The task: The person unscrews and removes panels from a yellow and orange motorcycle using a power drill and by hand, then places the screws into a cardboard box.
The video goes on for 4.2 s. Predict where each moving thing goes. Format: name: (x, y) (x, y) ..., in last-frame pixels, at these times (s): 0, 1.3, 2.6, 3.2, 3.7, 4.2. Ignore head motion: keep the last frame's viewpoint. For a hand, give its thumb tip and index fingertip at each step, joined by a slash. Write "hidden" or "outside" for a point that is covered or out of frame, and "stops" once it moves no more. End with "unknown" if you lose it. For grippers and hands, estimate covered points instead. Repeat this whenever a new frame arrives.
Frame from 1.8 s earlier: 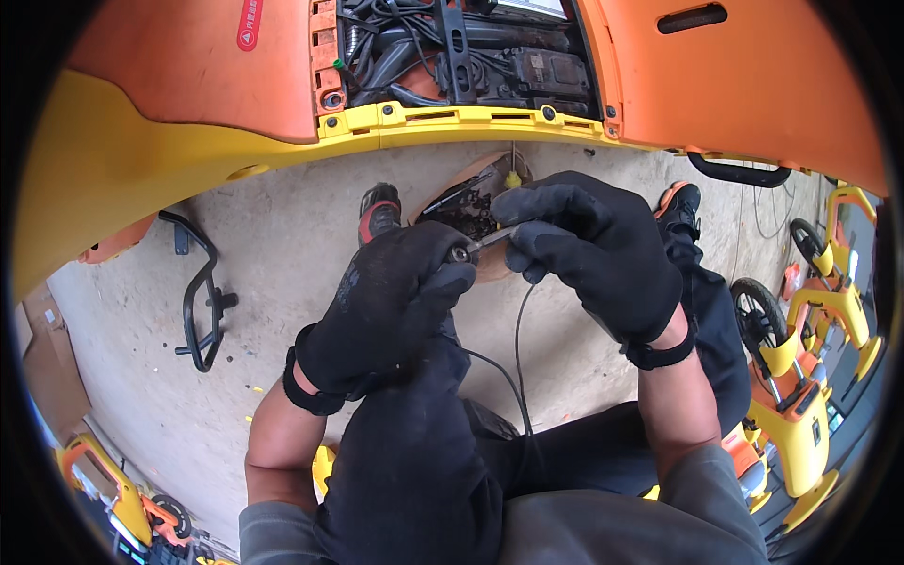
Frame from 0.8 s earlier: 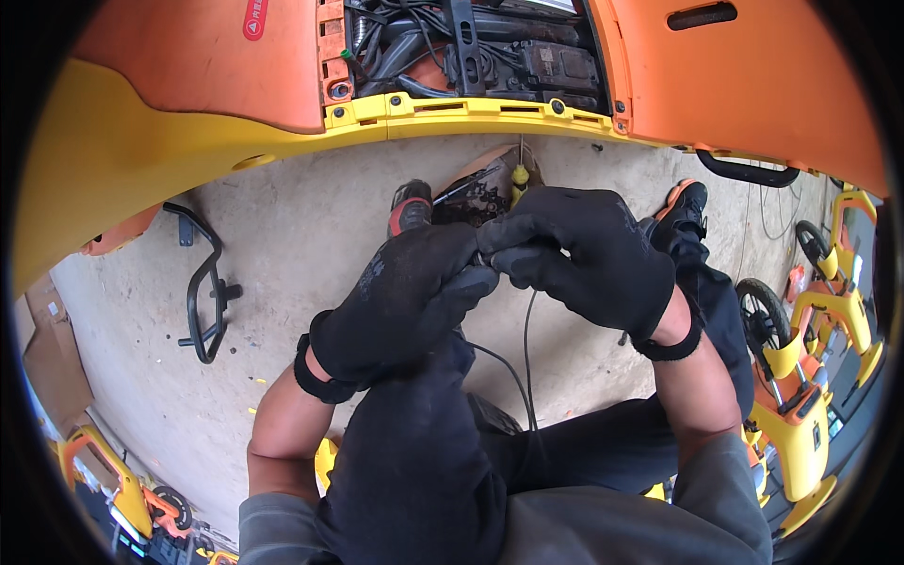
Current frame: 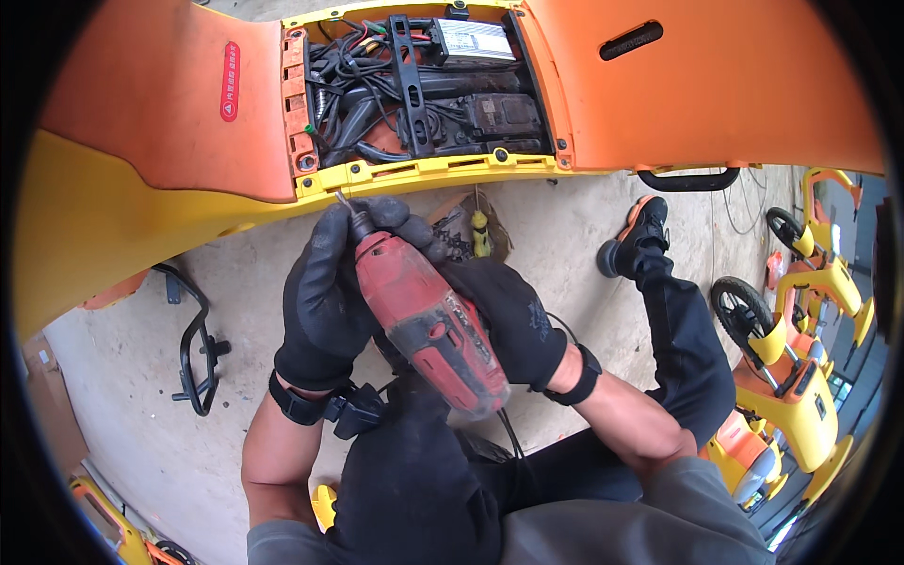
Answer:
red cordless drill: (428, 325) (665, 167) (639, 134) (635, 127) stops
metal screwdriver bit: (343, 202) (578, 141) (561, 142) stops
left hand: (323, 210)/(379, 217) (433, 125)/(413, 109) (431, 128)/(411, 127) (432, 125)/(414, 125) (429, 123)/(414, 121) (423, 123)/(413, 114)
right hand: (450, 333)/(437, 266) (649, 203)/(640, 191) (625, 154)/(618, 169) (629, 162)/(624, 167) stops

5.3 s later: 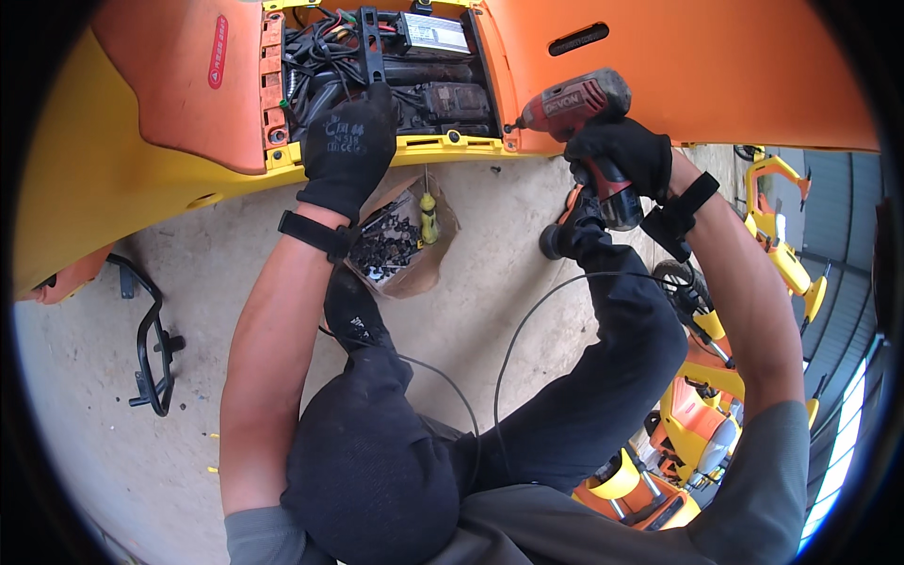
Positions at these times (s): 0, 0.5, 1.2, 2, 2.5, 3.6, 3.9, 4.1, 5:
red cordless drill: (579, 110) (590, 112) outside outside outside (544, 234) (528, 273) (511, 277) (503, 279)
metal screwdriver bit: (513, 127) (520, 124) (483, 4) (484, 6) (481, 5) hidden hidden hidden hidden
left hand: (391, 108)/(381, 103) (390, 107)/(380, 108) (383, 114)/(376, 116) (387, 113)/(379, 115) (394, 111)/(382, 110) (431, 172)/(445, 175) (438, 248)/(443, 255) (418, 253)/(422, 258) (354, 246)/(341, 239)
right hand: (573, 146)/(574, 149) (590, 147)/(580, 138) (517, 4)/(520, 14) (517, 5)/(524, 13) (514, 1)/(522, 11) (535, 290)/(513, 237) (527, 319)/(498, 283) (507, 327)/(486, 293) (489, 317)/(482, 298)

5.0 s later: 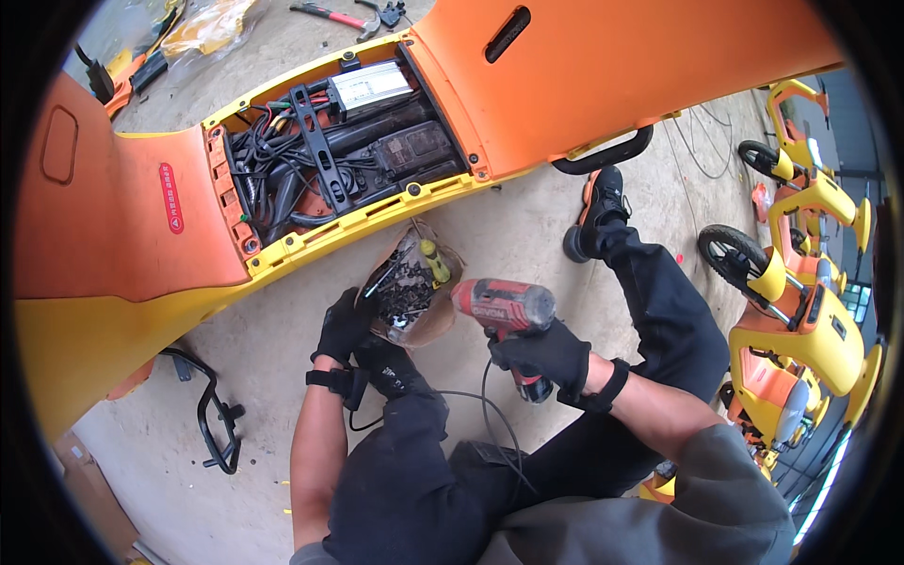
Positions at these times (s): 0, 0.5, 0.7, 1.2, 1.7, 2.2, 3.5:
red cordless drill: (506, 311) (552, 263) (550, 264) (501, 276) (478, 289) (485, 294) (462, 296)
small cardboard box of screws: (411, 287) (421, 283) (423, 285) (471, 293) (477, 290) (477, 290) (454, 285)
left hand: (369, 300)/(358, 294) (384, 313)/(388, 300) (392, 312)/(395, 304) (451, 319)/(443, 311) (438, 324)/(430, 312) (409, 311)/(407, 300) (623, 207)/(585, 157)
right hand: (495, 354)/(488, 335) (538, 291)/(540, 288) (538, 293)/(541, 289) (511, 303)/(521, 268) (481, 323)/(500, 295) (513, 278)/(521, 274) (481, 271)/(489, 272)

